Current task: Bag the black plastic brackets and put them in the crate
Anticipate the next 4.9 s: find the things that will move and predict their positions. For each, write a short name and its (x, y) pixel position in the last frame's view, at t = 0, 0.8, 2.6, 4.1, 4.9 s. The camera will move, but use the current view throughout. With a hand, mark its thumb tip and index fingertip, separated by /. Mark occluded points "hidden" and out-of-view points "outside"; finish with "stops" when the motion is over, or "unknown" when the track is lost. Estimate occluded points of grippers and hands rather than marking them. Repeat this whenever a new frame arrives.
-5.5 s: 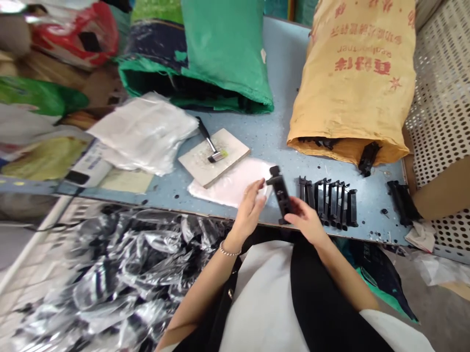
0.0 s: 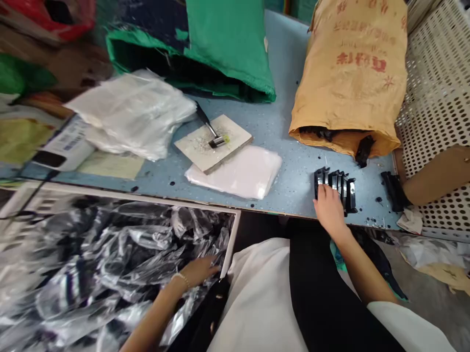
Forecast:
black plastic bracket pair: (322, 186) (293, 181) (213, 243) hidden hidden
black plastic bracket pair: (337, 189) (337, 189) (334, 187) (261, 184) (114, 260)
left hand: (228, 253)/(229, 251) (257, 172)/(255, 178) (228, 231)/(232, 227) (256, 197)/(271, 184) (146, 253)/(148, 244)
right hand: (318, 196)/(317, 185) (301, 197)/(295, 186) (319, 192)/(327, 180) (275, 191)/(272, 200) (274, 202)/(275, 197)

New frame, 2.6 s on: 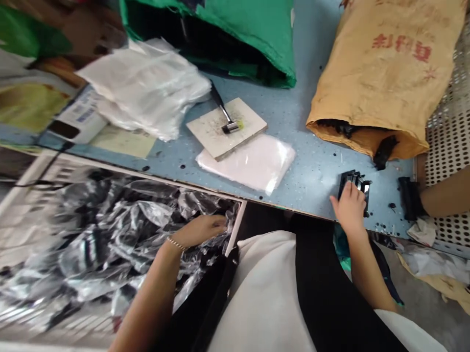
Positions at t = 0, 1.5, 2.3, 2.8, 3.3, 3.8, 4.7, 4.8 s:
black plastic bracket pair: (348, 189) (275, 178) (127, 234) hidden hidden hidden hidden hidden
black plastic bracket pair: (364, 196) (364, 196) (364, 196) (364, 196) (364, 196) (364, 196) (288, 183) (286, 181)
left hand: (235, 221)/(238, 216) (267, 191)/(283, 180) (154, 231)/(156, 223) (170, 219)/(153, 220) (173, 223)/(158, 223) (207, 227)/(209, 206) (262, 163)/(261, 162) (253, 162)/(258, 162)
right hand: (331, 192)/(340, 181) (287, 187)/(282, 195) (285, 198)/(285, 192) (294, 199)/(295, 195) (299, 201)/(299, 197) unknown

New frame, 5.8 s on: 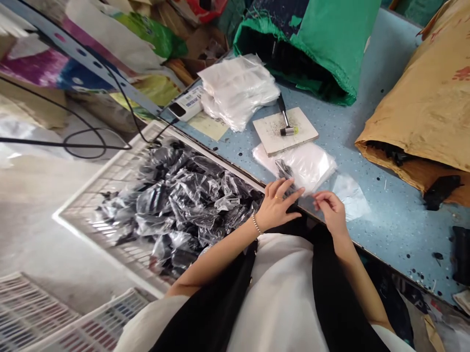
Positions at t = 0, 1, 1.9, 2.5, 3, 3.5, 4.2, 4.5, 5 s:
black plastic bracket pair: (286, 176) (245, 211) hidden hidden hidden hidden hidden hidden hidden
clear plastic bag: (288, 178) (247, 210) hidden hidden hidden hidden hidden hidden hidden
clear plastic bag: (351, 197) (351, 197) (351, 197) (351, 197) (338, 194) (300, 188) (291, 182) stops
left hand: (299, 210)/(301, 192) (250, 222)/(252, 226) (242, 213)/(241, 208) (224, 217)/(227, 209) (238, 199)/(239, 194) (279, 154)/(282, 139) (275, 155)/(280, 147) (318, 172)/(326, 164) (374, 187)/(365, 176)
right hand: (320, 197)/(318, 199) (334, 194)/(339, 184) (335, 194)/(340, 185) (335, 193)/(340, 183) (332, 191)/(335, 180) (286, 174)/(287, 161) (333, 162)/(330, 158) (397, 154)/(408, 151) (377, 211)/(370, 204)

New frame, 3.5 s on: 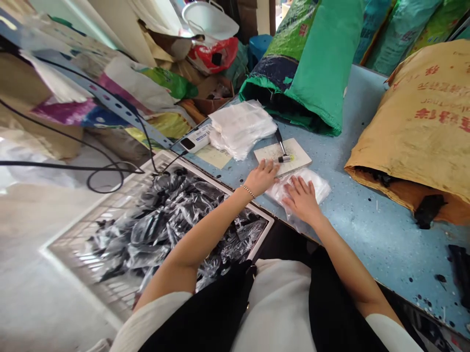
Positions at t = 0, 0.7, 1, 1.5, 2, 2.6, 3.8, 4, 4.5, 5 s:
clear plastic bag: (297, 210) (289, 204) stops
black plastic bracket pair: hidden hidden hidden (401, 207) (422, 223) (423, 225) (382, 223) (411, 247) stops
black plastic bracket pair: (428, 210) (428, 210) (428, 210) (428, 210) (428, 210) (428, 210) (428, 210) (430, 208) (377, 223) (357, 210)
left hand: (277, 179)/(279, 165) (273, 180)/(277, 172) (313, 194)/(319, 187) (365, 207)/(356, 196) (372, 233)/(357, 209) unknown
right hand: (284, 197)/(284, 185) (326, 184)/(323, 181) (383, 175)/(392, 172) (371, 230)/(364, 223) (380, 216)/(362, 221) (390, 218)/(372, 234) (393, 209)/(391, 210) (419, 212)/(429, 206) (402, 213)/(388, 216) (337, 233)/(339, 236)

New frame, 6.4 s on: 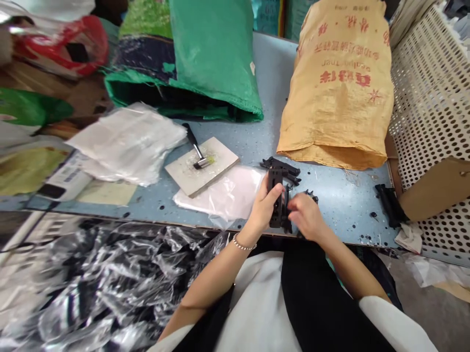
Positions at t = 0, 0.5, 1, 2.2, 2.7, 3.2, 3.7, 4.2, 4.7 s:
black plastic bracket pair: (283, 168) (276, 165) (292, 197) (281, 214) (278, 206) (257, 199) (283, 208) hidden hidden
black plastic bracket pair: hidden hidden hidden hidden hidden hidden hidden (303, 175) (288, 216)
left hand: (285, 183)/(283, 175) (274, 198)/(268, 189) (294, 199)/(285, 177) (290, 208)/(282, 192) (283, 196)/(275, 184) (263, 190)/(261, 185) (282, 197)/(283, 184) (295, 187)/(289, 172) (298, 205)/(295, 209)
right hand: (287, 207)/(287, 211) (286, 167)/(285, 161) (301, 190)/(300, 191) (293, 199)/(300, 205) (290, 198)/(292, 206) (297, 196)/(296, 200) (299, 136)/(309, 124) (306, 191)/(313, 171) (298, 190)/(298, 191)

